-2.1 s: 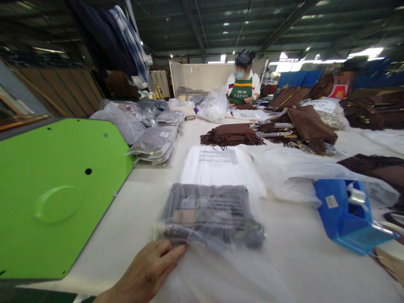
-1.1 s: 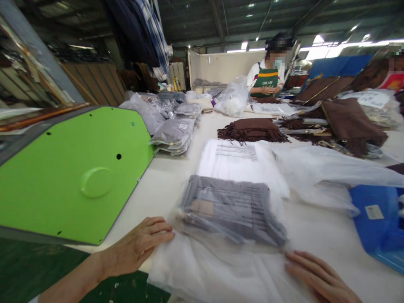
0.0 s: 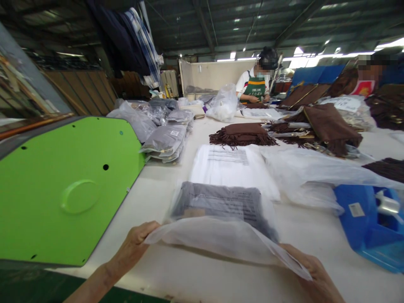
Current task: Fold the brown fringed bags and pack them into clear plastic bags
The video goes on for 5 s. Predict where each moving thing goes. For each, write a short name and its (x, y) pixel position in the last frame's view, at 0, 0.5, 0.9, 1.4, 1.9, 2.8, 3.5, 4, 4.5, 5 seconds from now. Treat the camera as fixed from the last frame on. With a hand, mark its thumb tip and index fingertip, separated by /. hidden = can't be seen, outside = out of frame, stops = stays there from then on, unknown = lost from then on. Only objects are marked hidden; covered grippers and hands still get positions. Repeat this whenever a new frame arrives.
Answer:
strip of clear tape: hidden hidden hidden hidden hidden hidden hidden (401, 265) (331, 258) (248, 217)
left hand: (161, 229)/(161, 237) (157, 219)/(166, 216) (160, 216)/(164, 220) (160, 208)/(159, 207) (227, 229)/(231, 207) (226, 228)/(233, 209) (223, 227)/(232, 210) (223, 226)/(231, 210) (228, 230)/(232, 208) (230, 233)/(231, 207)
right hand: (281, 254)/(271, 255) (273, 232)/(276, 248) (268, 229)/(267, 236) (267, 226)/(270, 239) (269, 225)/(274, 240) outside unknown

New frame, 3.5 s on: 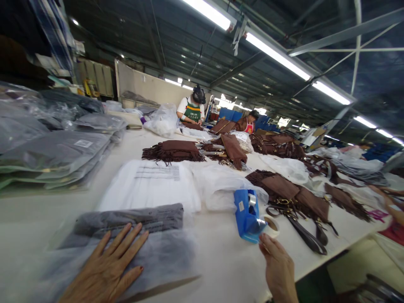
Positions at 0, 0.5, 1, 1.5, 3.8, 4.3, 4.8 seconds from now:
strip of clear tape: hidden (256, 239) (221, 254) (164, 241) hidden hidden hidden

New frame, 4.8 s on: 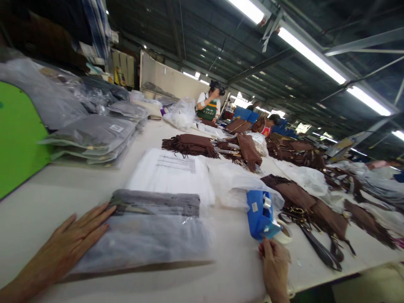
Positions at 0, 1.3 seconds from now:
strip of clear tape: (266, 238) (113, 214)
right hand: (263, 237)/(261, 242) (121, 214)/(126, 220)

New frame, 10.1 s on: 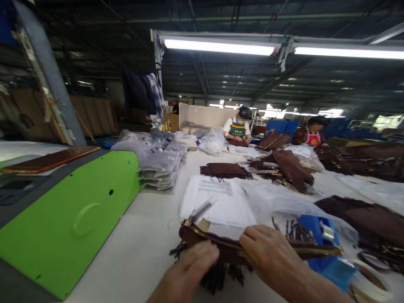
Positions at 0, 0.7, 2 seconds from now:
brown fringed bag with gold zipper: (230, 251) (235, 261) (209, 264)
left hand: (212, 302)/(218, 269) (193, 258)/(191, 245) (208, 297)/(221, 278)
right hand: (242, 247)/(244, 253) (281, 256)/(276, 258) outside/(240, 281)

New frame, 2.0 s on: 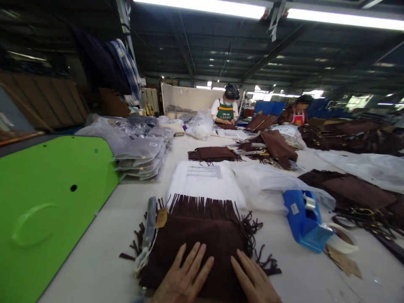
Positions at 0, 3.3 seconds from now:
brown fringed bag with gold zipper: (199, 248) (191, 238)
left hand: (200, 280)/(212, 261) (120, 286)/(118, 285)

